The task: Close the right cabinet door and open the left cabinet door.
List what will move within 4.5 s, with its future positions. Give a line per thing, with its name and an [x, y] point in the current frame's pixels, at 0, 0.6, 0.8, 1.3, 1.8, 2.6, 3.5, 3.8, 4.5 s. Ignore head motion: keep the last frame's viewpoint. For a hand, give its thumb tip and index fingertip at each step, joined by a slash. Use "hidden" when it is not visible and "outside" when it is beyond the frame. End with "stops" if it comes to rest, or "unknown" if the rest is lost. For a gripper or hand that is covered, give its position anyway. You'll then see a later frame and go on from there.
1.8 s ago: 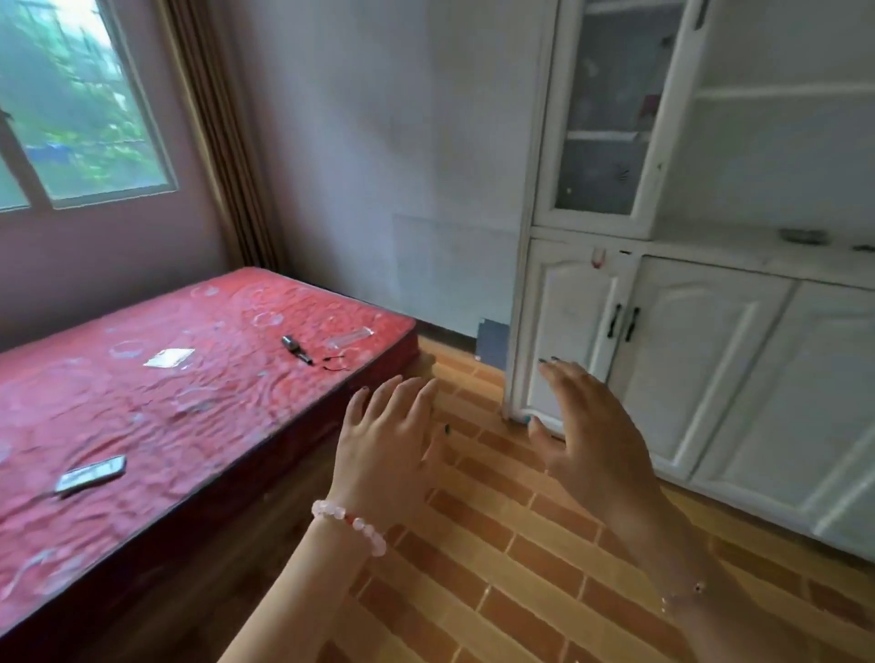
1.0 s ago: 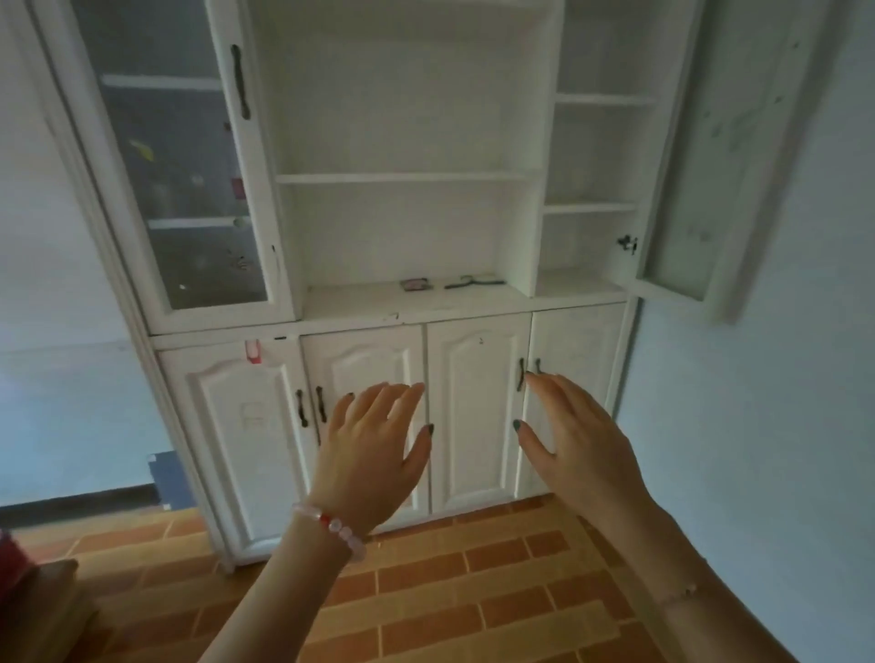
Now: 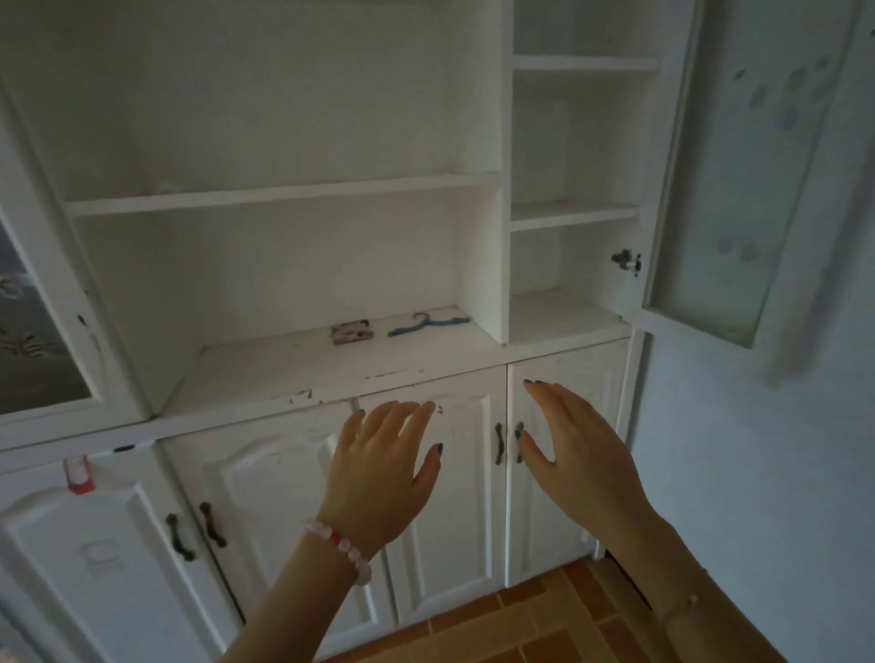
white glass cabinet door with cartoon character stickers: [759, 150] [759, 150] [759, 150] [759, 150] [747, 136] [655, 146] [580, 162] [580, 164] [590, 167]
left hand: [438, 446]/[428, 416] [565, 309]/[557, 297] [603, 293]/[598, 280] [617, 276]/[618, 266] [603, 283]/[604, 274] [607, 267]/[611, 250] [484, 270]/[479, 258] [487, 278]/[482, 267] [500, 296]/[489, 282]
right hand: [518, 434]/[528, 384] [644, 301]/[649, 270] [705, 266]/[728, 237] [763, 272]/[838, 260] [769, 286]/[802, 271] [619, 304]/[636, 271] [511, 294]/[521, 258] [526, 281]/[530, 252] [525, 292]/[527, 237]

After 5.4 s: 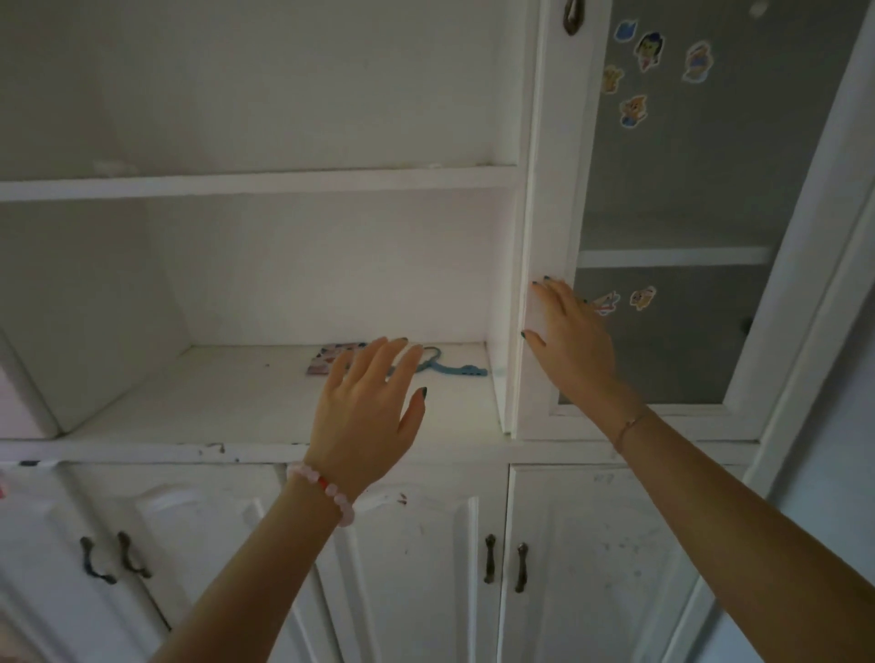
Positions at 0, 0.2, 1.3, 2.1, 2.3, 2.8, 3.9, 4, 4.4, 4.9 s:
white glass cabinet door with plant sticker: [16, 396] [16, 396] [16, 396] [16, 396] [16, 396] [16, 396] [16, 396] [16, 396] [16, 396] outside
left hand: [416, 387]/[412, 353] [402, 394]/[397, 358] outside unknown
right hand: [532, 329]/[537, 284] [519, 354]/[526, 316] [218, 546]/[243, 468] outside outside outside outside outside outside outside

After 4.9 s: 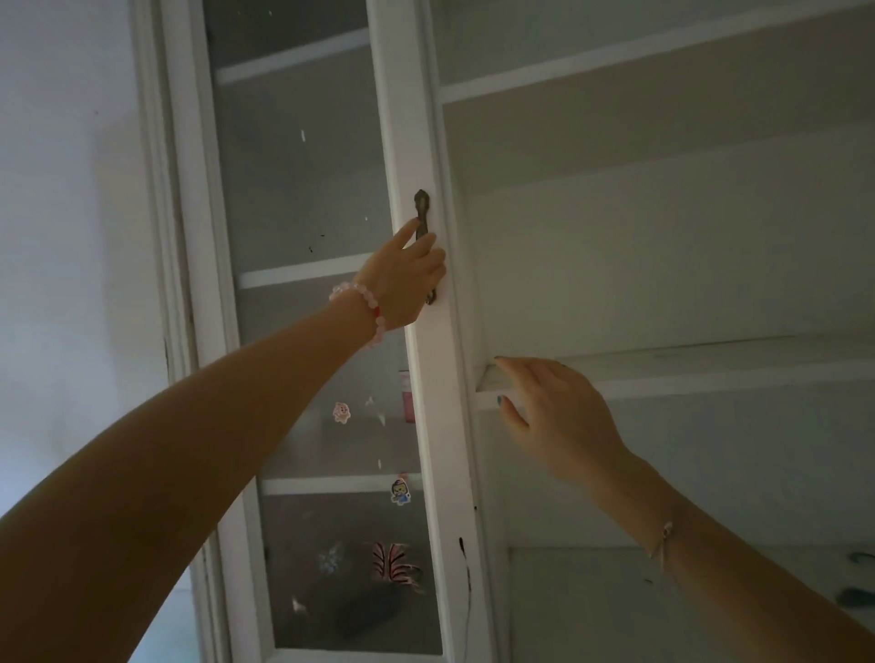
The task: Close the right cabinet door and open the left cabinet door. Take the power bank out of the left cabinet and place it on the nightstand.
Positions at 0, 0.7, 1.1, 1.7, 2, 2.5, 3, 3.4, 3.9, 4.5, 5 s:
white glass cabinet door with plant sticker: [321, 267] [290, 243] [224, 270] [135, 289] [108, 295] [11, 634] stops
left hand: [423, 283]/[436, 260] [340, 279]/[359, 254] [126, 276]/[151, 228] outside outside outside outside outside outside outside/[311, 654] [358, 628]/[346, 577]
right hand: [507, 404]/[504, 366] [454, 445]/[456, 398] [323, 530]/[336, 462] [71, 648]/[97, 553] outside/[18, 529] [2, 651]/[43, 558] outside/[123, 660] outside outside outside/[402, 643] [397, 653]/[404, 612]

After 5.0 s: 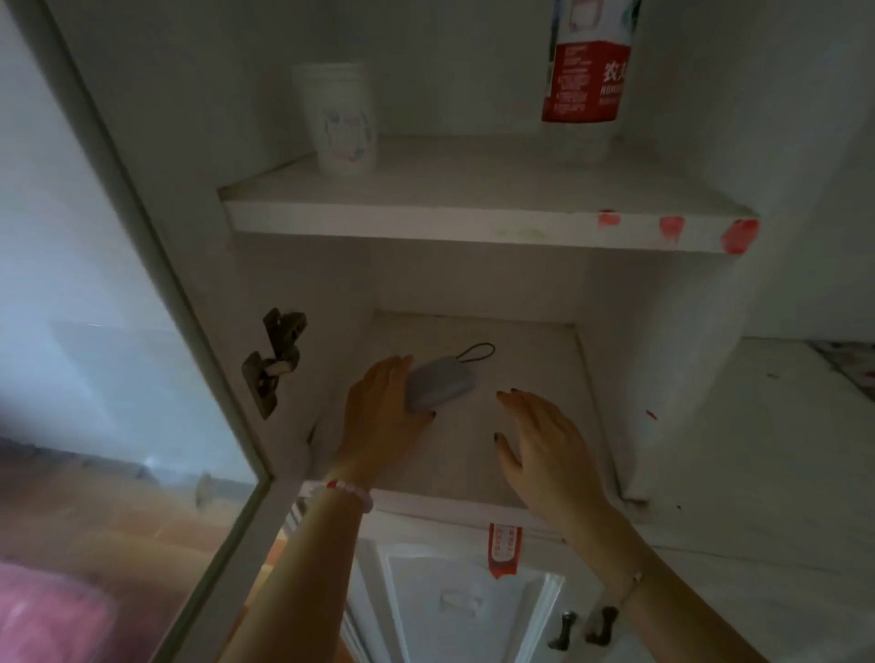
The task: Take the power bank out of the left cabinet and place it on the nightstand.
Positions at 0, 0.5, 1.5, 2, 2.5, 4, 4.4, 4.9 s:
gray-blue power bank with loop strap: [437, 383] [441, 379] [477, 554] outside hidden hidden hidden hidden
left hand: [431, 408]/[407, 352] [452, 400]/[427, 376] [499, 600]/[441, 524] outside unknown
right hand: [498, 445]/[504, 403] [504, 427]/[512, 388] [555, 530]/[521, 518] outside unknown

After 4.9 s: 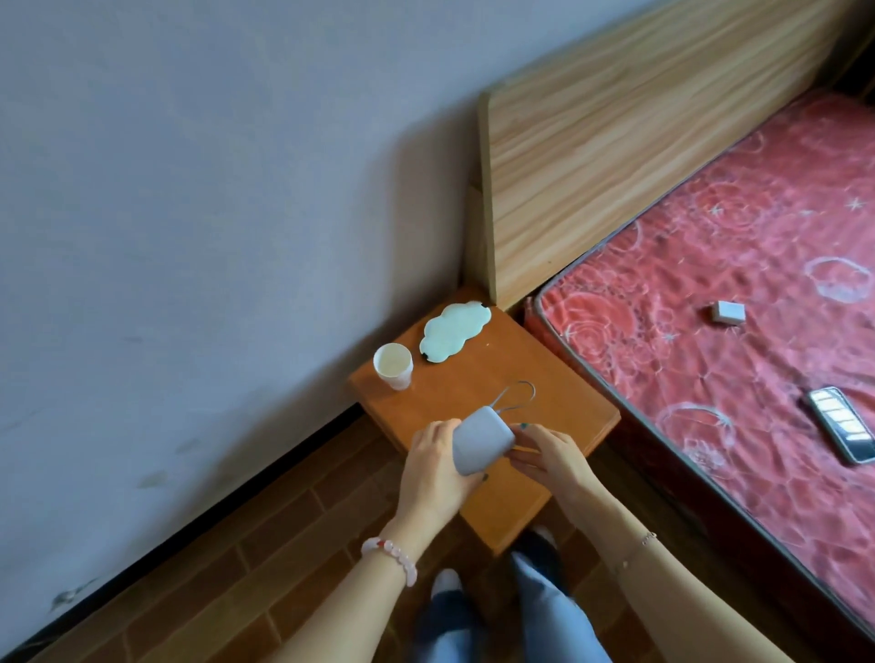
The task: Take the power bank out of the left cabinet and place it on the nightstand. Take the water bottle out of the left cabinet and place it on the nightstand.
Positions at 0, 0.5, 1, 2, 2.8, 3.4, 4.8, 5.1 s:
gray-blue power bank with loop strap: [481, 440] [498, 355] [495, 350] [491, 355] [491, 355] hidden hidden hidden
left hand: [483, 470]/[461, 419] [504, 373]/[480, 345] [502, 368]/[481, 346] [513, 338]/[486, 305] [498, 363]/[477, 301] [728, 625]/[720, 485] unknown
right hand: [521, 429]/[503, 429] [523, 342]/[509, 346] [515, 340]/[506, 344] [556, 301]/[555, 274] [603, 342]/[625, 283] outside unknown

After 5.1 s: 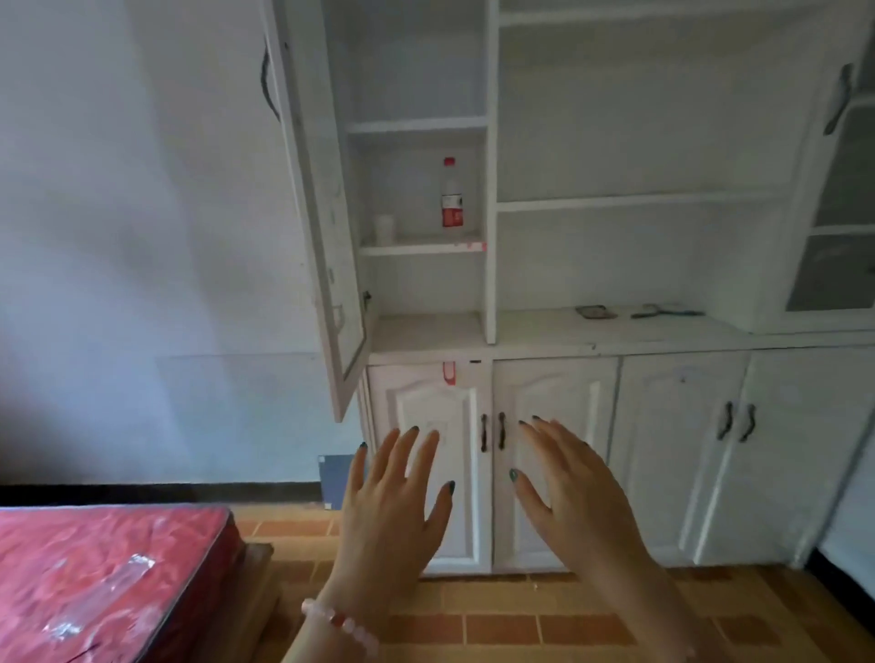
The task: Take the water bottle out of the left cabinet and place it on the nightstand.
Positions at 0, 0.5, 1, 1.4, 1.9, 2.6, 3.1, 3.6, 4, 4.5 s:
water bottle with red cap and label: [451, 198] [451, 198] [451, 198] [451, 198] [451, 198] [451, 198] [448, 196] [442, 200] [437, 256] [438, 296]
left hand: [448, 482]/[431, 445] [458, 401]/[445, 377] [470, 314]/[456, 303] [446, 295]/[435, 288] [421, 253]/[413, 244] [420, 260]/[412, 252] [415, 260]/[407, 252] [417, 230]/[415, 220] [415, 239]/[425, 233] [417, 273]/[427, 272]
right hand: [513, 469]/[521, 431] [507, 386]/[515, 364] [505, 298]/[505, 286] [474, 292]/[474, 282] [442, 213]/[446, 196] [443, 219]/[447, 215] [439, 213]/[448, 212] [437, 218]/[441, 213] [433, 277]/[442, 264] [433, 317]/[442, 301]

